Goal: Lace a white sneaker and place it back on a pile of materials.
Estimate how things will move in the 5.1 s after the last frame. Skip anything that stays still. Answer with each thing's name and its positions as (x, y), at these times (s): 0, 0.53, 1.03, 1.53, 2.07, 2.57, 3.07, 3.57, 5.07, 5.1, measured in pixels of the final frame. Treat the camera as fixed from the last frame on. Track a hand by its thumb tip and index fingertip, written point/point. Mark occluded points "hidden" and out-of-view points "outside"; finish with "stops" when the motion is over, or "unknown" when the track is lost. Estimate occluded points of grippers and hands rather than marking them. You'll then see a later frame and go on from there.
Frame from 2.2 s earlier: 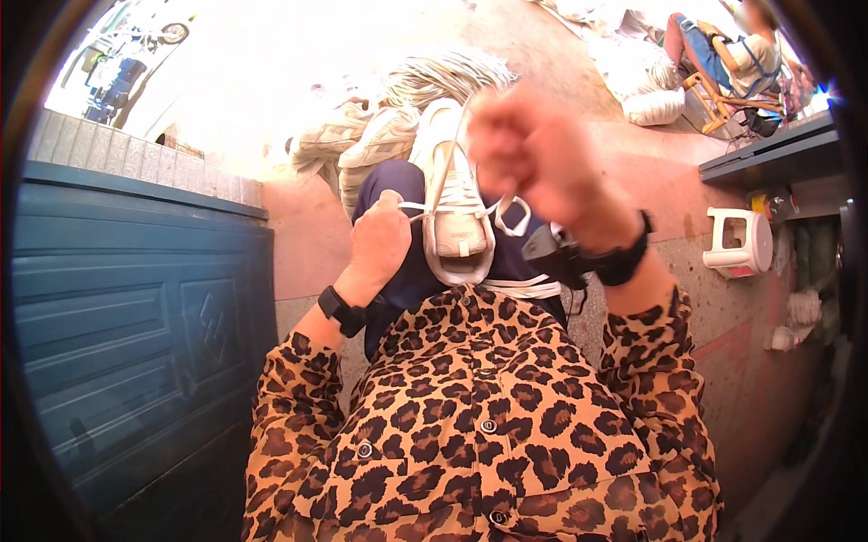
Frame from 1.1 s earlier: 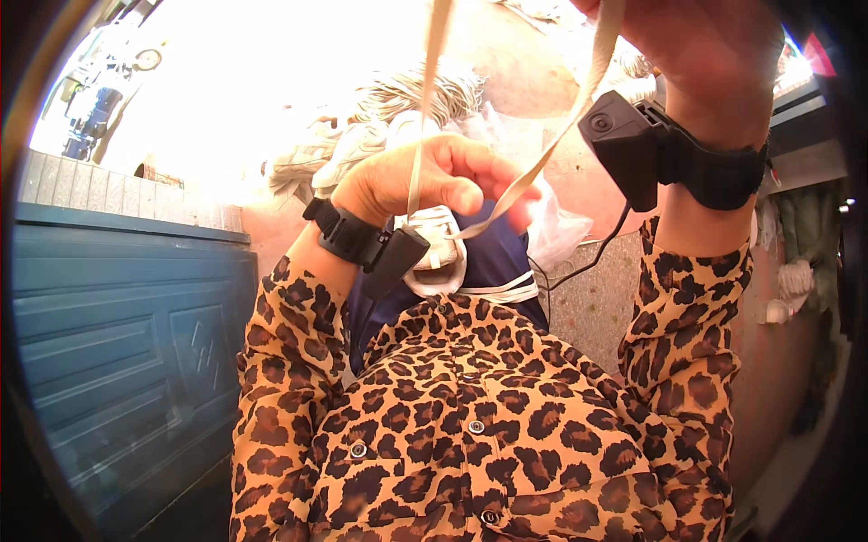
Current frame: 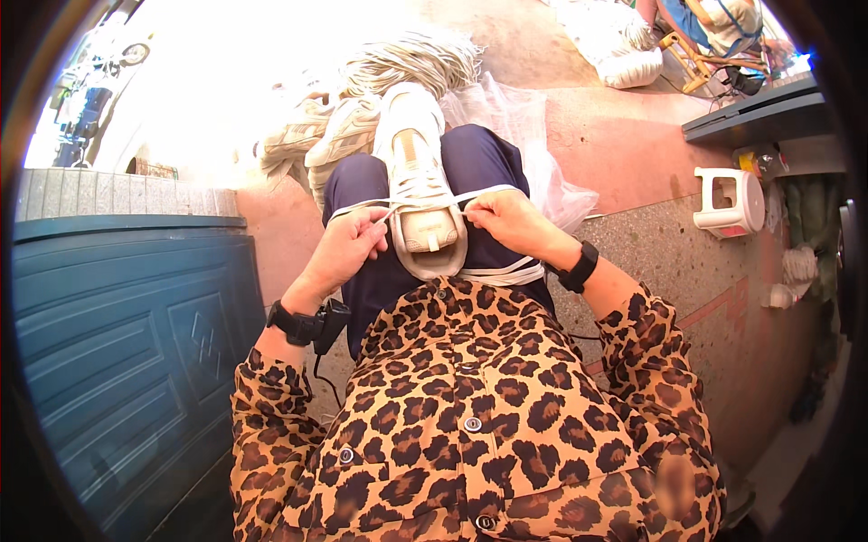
left hand: (385, 222)/(393, 221) (382, 222)/(381, 222) (386, 216)/(383, 219) (405, 226)/(393, 224) (425, 216)/(417, 207) (427, 182)/(421, 180) (389, 180)/(380, 184) (368, 229)/(364, 230) (282, 128)/(294, 132) (267, 136)/(278, 138)
right hand: (470, 216)/(470, 218) (470, 213)/(465, 210) (462, 208)/(470, 207) (456, 218)/(469, 210) (461, 209)/(463, 205) (451, 217)/(446, 209) (658, 13)/(615, 5) (426, 242)/(433, 241) (593, 32)/(583, 35) (574, 50)/(567, 54)

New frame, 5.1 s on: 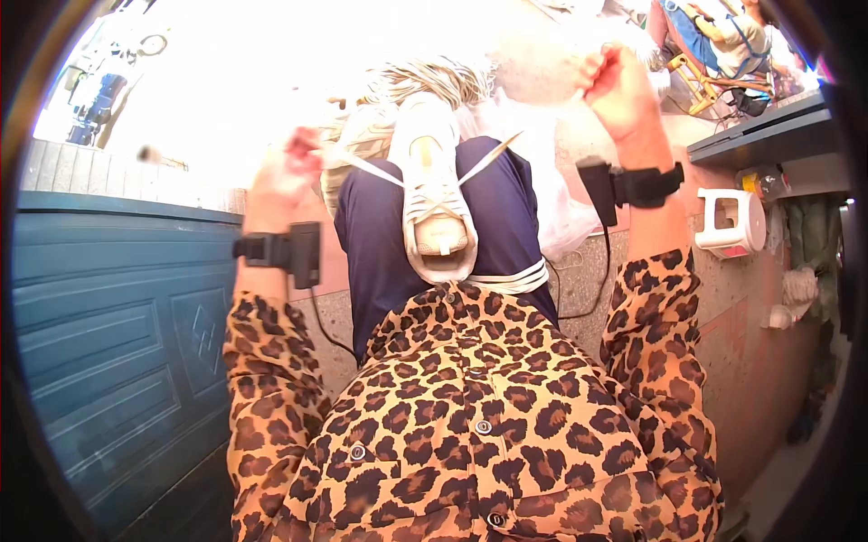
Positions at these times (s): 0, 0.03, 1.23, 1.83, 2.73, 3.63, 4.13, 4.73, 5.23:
stack of laced white sneaker uppers: (433, 192) (433, 192) (433, 192) (432, 187) (427, 164) (431, 181) (430, 177) (409, 167) (401, 177)
flat white shoelace: (434, 199) (434, 202) (431, 207) (435, 211) (434, 190) (432, 200) (430, 195) (363, 153) (355, 161)
left hand: (303, 127)/(315, 132) (288, 134)/(298, 137) (391, 235)/(391, 239) (414, 246)/(403, 239) (432, 194)/(430, 189) (422, 189)/(417, 179) (469, 269)/(450, 249) (383, 233)/(380, 218) (375, 256)/(370, 243)
right hand: (602, 51)/(593, 53) (584, 68)/(578, 71) (467, 222)/(473, 216) (463, 241)/(470, 233) (443, 188)/(443, 181) (430, 161)/(430, 157) (487, 179)/(491, 160) (464, 214)/(472, 204) (461, 217)/(465, 199)

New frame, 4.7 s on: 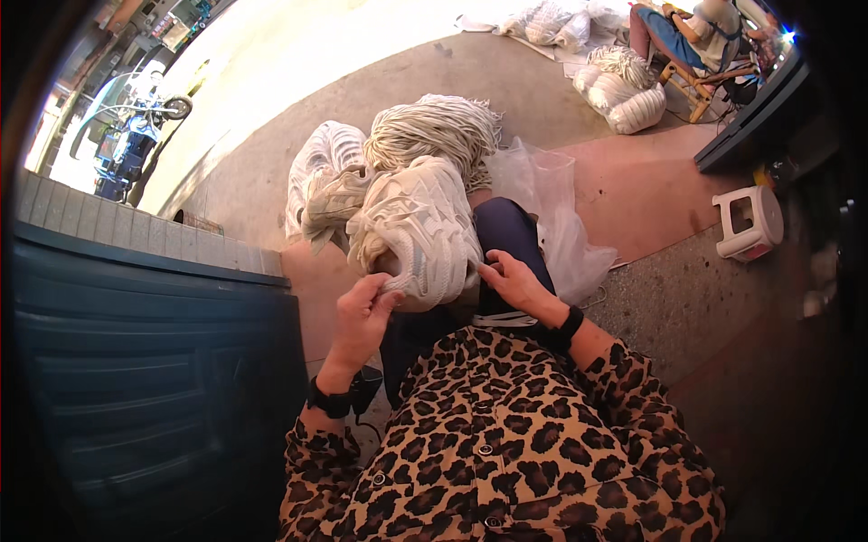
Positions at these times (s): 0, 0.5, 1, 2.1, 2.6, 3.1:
flat white shoelace: (380, 224) (374, 230) (386, 242) (375, 224) (363, 221) (370, 229)
left hand: (401, 294)/(398, 282) (396, 315)/(391, 303) (438, 325)/(426, 299) (431, 307)/(413, 275) (413, 278)/(406, 254) (413, 270)/(401, 249)
right hand: (478, 270)/(487, 259) (476, 272)/(479, 255) (476, 273)/(475, 267) (457, 242)/(453, 260) (449, 243)/(447, 263) (463, 203)/(460, 223)

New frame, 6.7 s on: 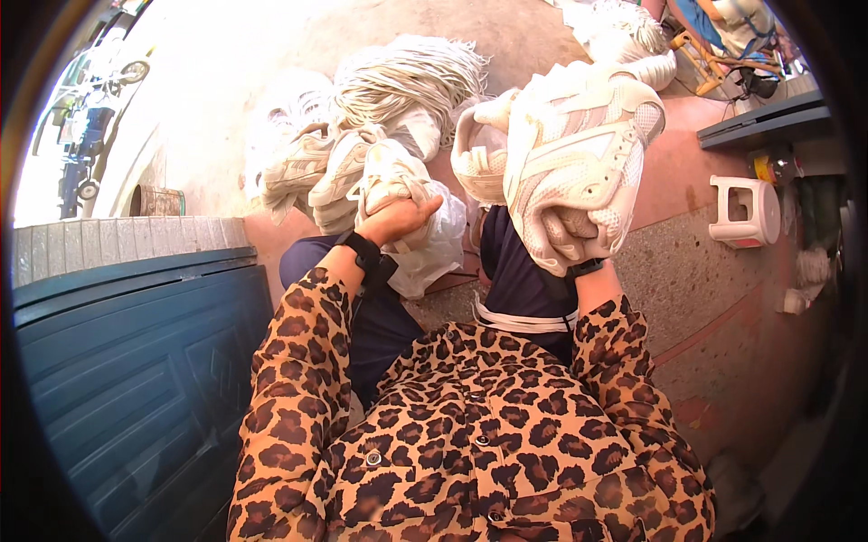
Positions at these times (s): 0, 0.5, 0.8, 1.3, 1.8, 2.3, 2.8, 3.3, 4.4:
stack of laced white sneaker uppers: (396, 187) (391, 191) (421, 343) (421, 343) (421, 343) (421, 343) (421, 343) (421, 343) hidden
stack of unlaced white sneaker uppers: hidden hidden (539, 156) (477, 181) (471, 242) (453, 245) (444, 236) (324, 209) (388, 185)
left hand: (444, 205)/(416, 209) (426, 232)/(413, 228) (505, 304)/(536, 263) (479, 348)/(445, 282) (444, 309)/(417, 250) (384, 291)/(395, 234) (377, 289)/(390, 231) (283, 290)/(272, 220) (429, 284)/(422, 245)

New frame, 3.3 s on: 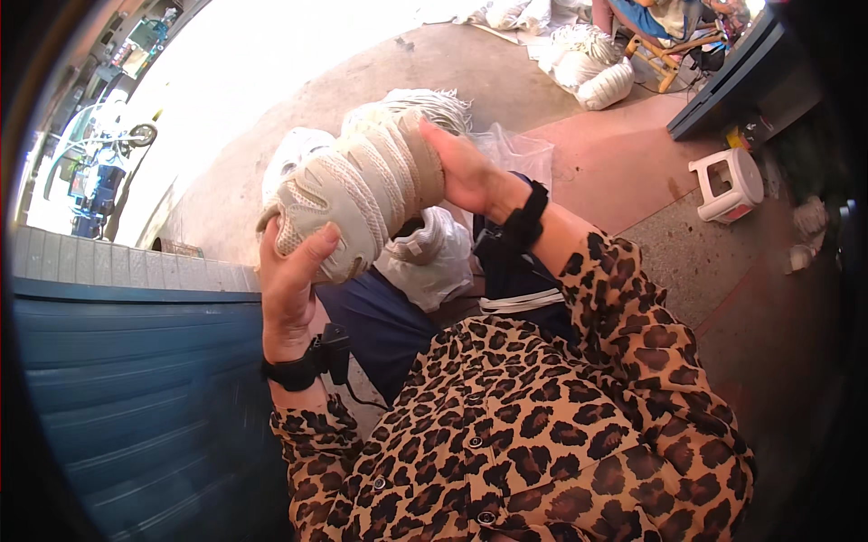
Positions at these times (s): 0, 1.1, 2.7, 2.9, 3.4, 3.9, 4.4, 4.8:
stack of unlaced white sneaker uppers: (355, 192) (398, 199) (402, 216) (398, 211) (406, 205) (396, 205) (402, 211) (416, 230)
left hand: (329, 233)/(319, 195) (442, 261)/(432, 234) (401, 241)/(374, 228) (433, 248)/(400, 226) (427, 279)/(389, 244) (430, 276)/(392, 239) (433, 274)/(401, 245) (409, 264)/(389, 244)
right hand: (419, 127)/(389, 141) (431, 220)/(411, 223) (408, 170)/(410, 176) (464, 173)/(463, 170) (436, 199)/(436, 207) (432, 214)/(436, 218) (440, 212)/(444, 212) (440, 179)/(437, 159)

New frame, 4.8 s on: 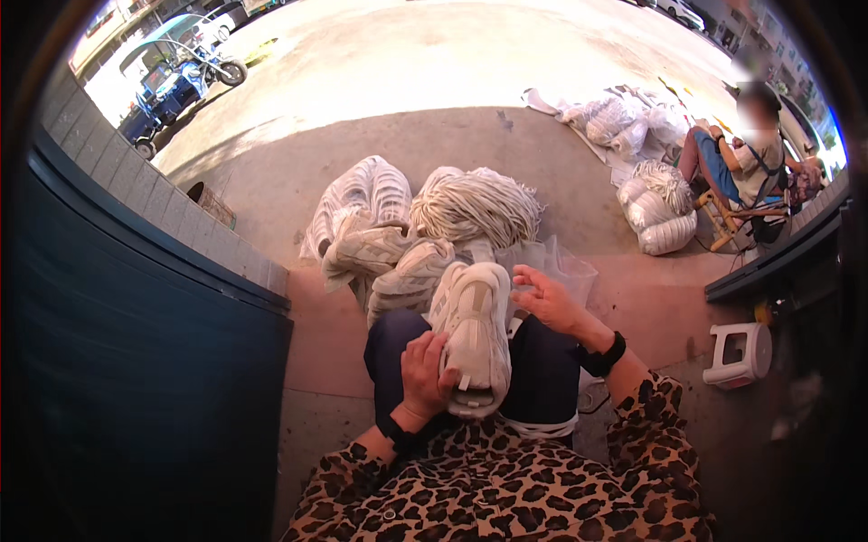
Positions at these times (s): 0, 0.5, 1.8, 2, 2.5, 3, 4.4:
stack of unlaced white sneaker uppers: (473, 336) (468, 344) (463, 336) (465, 325) (476, 338) (474, 346) (482, 352)
left hand: (456, 365)/(442, 336) (461, 387)/(437, 356) (441, 387)/(436, 368) (442, 382)/(437, 367) (446, 410)/(452, 386) (485, 415)/(491, 403) (478, 415)/(483, 413)
right hand: (513, 296)/(513, 271) (497, 386)/(484, 345) (479, 381)/(489, 354) (479, 378)/(489, 356) (509, 412)/(511, 397) (527, 433)/(528, 431) (596, 386)/(595, 383)

